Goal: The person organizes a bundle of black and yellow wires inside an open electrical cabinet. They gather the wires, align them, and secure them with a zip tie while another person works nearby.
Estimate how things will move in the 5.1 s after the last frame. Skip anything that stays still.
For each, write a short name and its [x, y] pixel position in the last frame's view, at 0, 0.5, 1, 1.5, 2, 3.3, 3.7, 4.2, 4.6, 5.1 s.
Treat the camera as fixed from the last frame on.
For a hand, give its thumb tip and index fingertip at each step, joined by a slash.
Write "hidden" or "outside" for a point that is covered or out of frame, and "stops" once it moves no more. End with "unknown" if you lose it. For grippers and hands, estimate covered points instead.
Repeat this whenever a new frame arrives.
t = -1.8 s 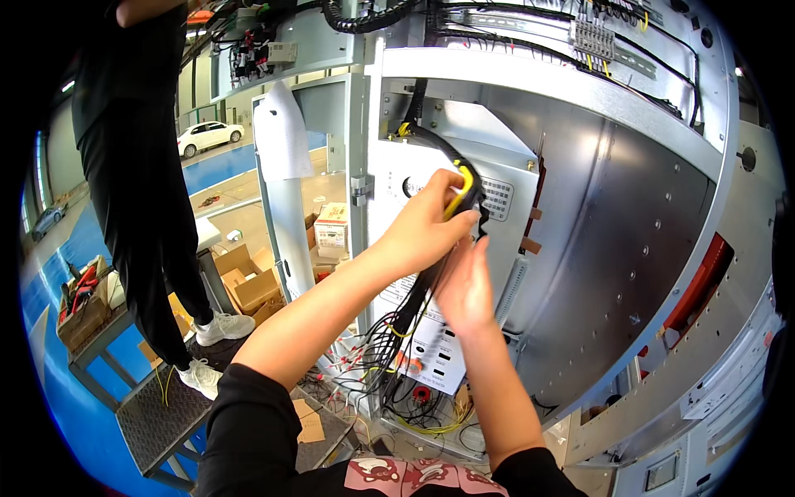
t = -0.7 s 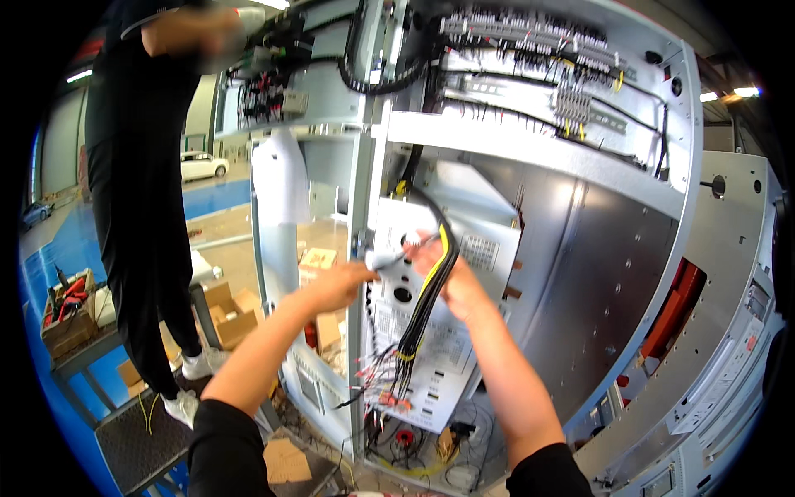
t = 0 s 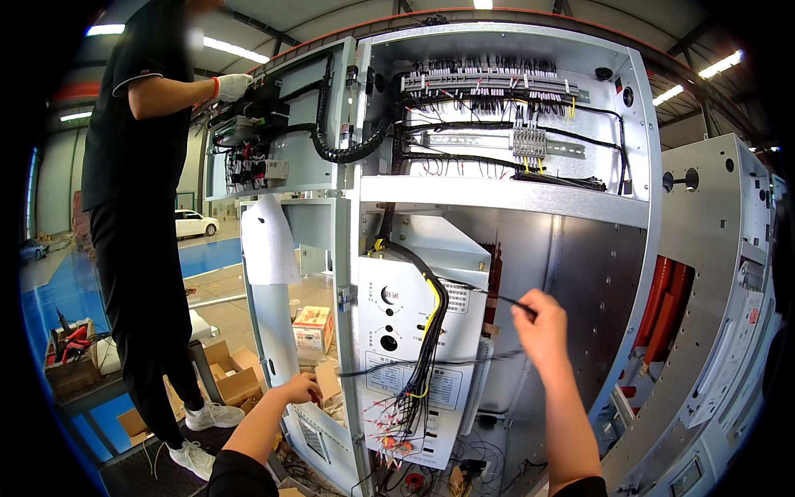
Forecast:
black and yellow wire bundle: [436, 321] [436, 321] [436, 321] [436, 321] [436, 321] [436, 321] [434, 324] [384, 329] [410, 313] [416, 323]
black spiral cable wrap: [522, 311] [448, 420] [249, 325] [348, 364] [546, 309] [467, 329] [545, 260] [590, 296] [534, 365] [436, 247]
left hand: [309, 397]/[321, 399] [445, 355]/[467, 330] [259, 291]/[291, 298] [284, 379]/[301, 388] [294, 377]/[292, 373] [353, 361]/[372, 349] [442, 310]/[435, 286] [413, 314]/[412, 323] [432, 333]/[419, 285] [340, 312]/[354, 271]
right hand: [519, 307]/[525, 308] [472, 466]/[463, 453] [420, 420]/[413, 408] [389, 313]/[380, 313] [545, 310]/[549, 309] [476, 295]/[475, 288] [543, 254]/[538, 252] [589, 288]/[595, 294] [607, 424]/[604, 418] [437, 328]/[428, 324]

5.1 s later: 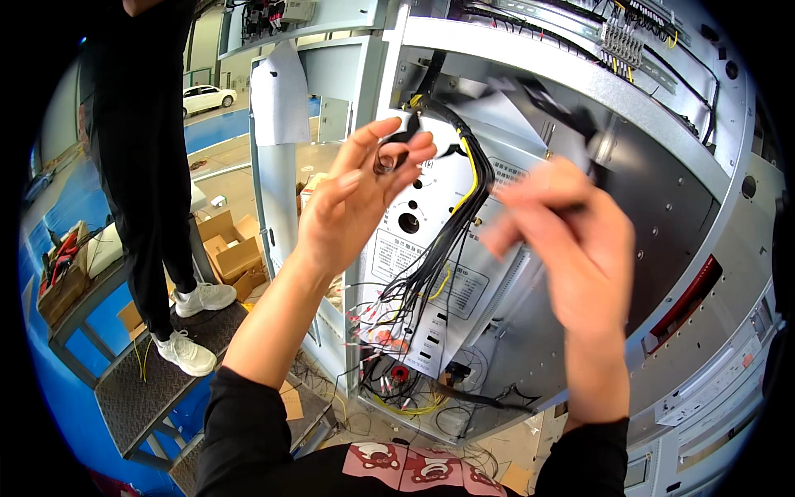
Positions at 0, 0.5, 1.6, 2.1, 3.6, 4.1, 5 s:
black and yellow wire bundle: [470, 211] [470, 211] [470, 211] [470, 211] [470, 211] [446, 205] [480, 203]
black spiral cable wrap: [547, 106] [322, 129] [409, 50] [295, 137] [297, 85] [429, 186] [399, 79]
left hand: [372, 169]/[401, 117] [362, 134]/[366, 133] [393, 55]/[403, 39] [360, 127]/[361, 129] [372, 100]/[374, 108] [435, 208]/[433, 205] [413, 103]/[416, 80]
right hand: [523, 227]/[510, 217] [487, 181]/[487, 166] [376, 7]/[362, 29] [487, 174]/[487, 164] [485, 146]/[496, 132] [435, 168]/[437, 170] [440, 82]/[431, 52]

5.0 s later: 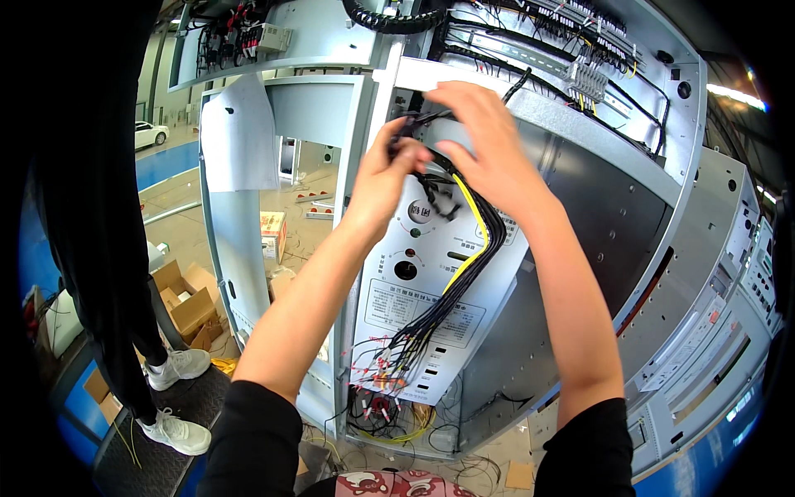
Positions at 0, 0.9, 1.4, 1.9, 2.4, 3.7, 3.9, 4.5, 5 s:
black and yellow wire bundle: [487, 252] [487, 252] [487, 252] [487, 252] [470, 252] [504, 251] [543, 226] [522, 238] [522, 238]
black spiral cable wrap: [410, 130] [523, 147] [486, 131] [384, 135] [436, 202] [370, 192] [425, 242] [475, 215] [467, 98]
left hand: [419, 154]/[417, 129] [455, 164]/[451, 149] [507, 183]/[472, 140] [380, 115]/[401, 101] [421, 265]/[431, 245] [412, 180]/[415, 175] [417, 233]/[435, 215] [446, 224]/[441, 206] [444, 112]/[445, 117]
right hand: [459, 139]/[455, 109] [526, 150]/[521, 140] [481, 139]/[473, 126] [488, 198]/[480, 173] [432, 218]/[413, 223] [494, 214]/[467, 220] [539, 169]/[492, 176] [514, 214]/[504, 203] [508, 138]/[498, 126]

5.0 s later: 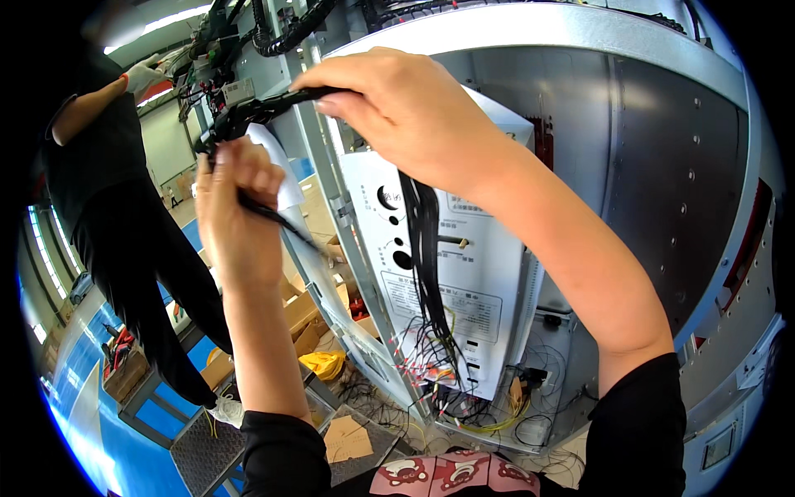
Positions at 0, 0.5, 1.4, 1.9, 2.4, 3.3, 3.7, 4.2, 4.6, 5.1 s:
black and yellow wire bundle: [424, 230] [424, 230] [424, 230] [425, 236] [422, 227] [358, 209] [349, 209] [413, 223] [386, 234] [319, 217]
black spiral cable wrap: [242, 118] [262, 151] [341, 202] [318, 223] [356, 183] [453, 98] [418, 124] [383, 79] [411, 140] [401, 160]
left hand: [239, 141]/[255, 137] [249, 149]/[244, 110] [343, 225]/[341, 178] [303, 228]/[298, 225] [406, 216]/[407, 212] [347, 149]/[366, 160] [334, 162]/[360, 169] [391, 200]/[411, 178] [379, 199]/[394, 196] [313, 166]/[324, 185]
right hand: [332, 107]/[324, 100] [300, 207]/[324, 200] [349, 211]/[349, 206] [434, 189]/[427, 178] [436, 232]/[418, 219] [485, 87]/[478, 74] [445, 102]/[441, 98] [400, 88]/[408, 88] [429, 130]/[439, 132] [428, 135]/[413, 128]

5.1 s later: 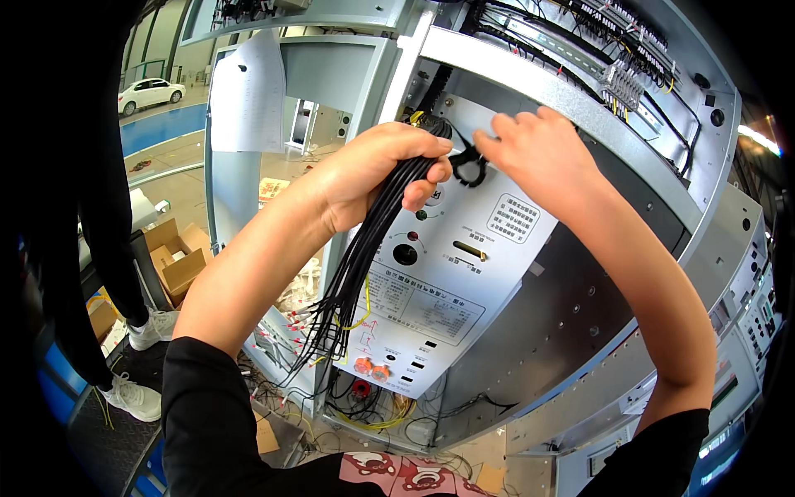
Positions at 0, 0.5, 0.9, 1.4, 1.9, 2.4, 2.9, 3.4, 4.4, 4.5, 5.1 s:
black and yellow wire bundle: [395, 186] [466, 212] [498, 238] [481, 247] [510, 198] [510, 190] [507, 207] [511, 235] stops
black spiral cable wrap: [470, 164] [471, 128] [460, 118] [433, 105] [457, 175] [470, 148] [482, 124] [492, 103] [463, 114] [462, 117] [469, 118]
left hand: [452, 138]/[447, 162] [498, 168]/[492, 184] [486, 197]/[472, 200] [433, 116]/[428, 112] [429, 166]/[455, 155] [482, 156]/[492, 141] [472, 155]/[474, 147] [431, 164]/[447, 159] [453, 109]/[453, 108] [452, 110]/[451, 108] [461, 105]/[476, 99]
right hand: [510, 160]/[498, 145] [482, 133]/[493, 130] [467, 114]/[463, 120] [512, 163]/[508, 154] [488, 154]/[475, 119] [483, 151]/[482, 138] [479, 167]/[490, 135] [487, 107]/[479, 87] [466, 123]/[461, 112] [464, 127]/[458, 116] [476, 127]/[486, 118]

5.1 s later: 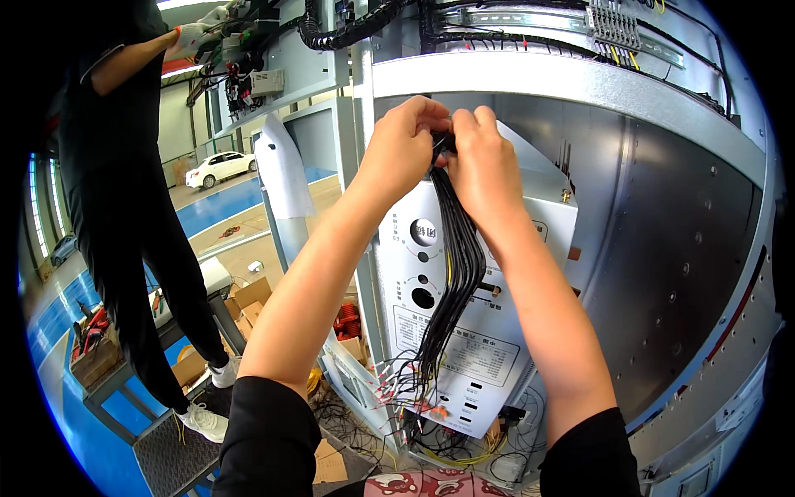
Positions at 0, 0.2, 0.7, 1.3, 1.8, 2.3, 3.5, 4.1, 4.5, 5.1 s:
black and yellow wire bundle: [465, 267] [465, 267] [465, 267] [457, 253] [502, 225] [474, 247] [474, 247] [492, 232] [483, 264] [483, 264]
black spiral cable wrap: [443, 142] [454, 132] [393, 145] [414, 167] [428, 158] [442, 149] [384, 158] [429, 165] [456, 111] [433, 117]
left hand: [426, 132]/[445, 119] [431, 139]/[452, 121] [374, 166]/[368, 153] [387, 184]/[393, 166] [425, 170]/[435, 153] [428, 175]/[444, 137] [370, 165]/[366, 148] [426, 184]/[427, 153] [419, 138]/[423, 112] [429, 129]/[453, 98]
right hand: [458, 148]/[462, 135] [459, 141]/[468, 124] [462, 167]/[443, 156] [425, 153]/[423, 151] [429, 174]/[426, 131] [455, 144]/[444, 119] [423, 205]/[428, 173] [440, 159]/[427, 148] [476, 118]/[463, 98] [441, 140]/[426, 120]

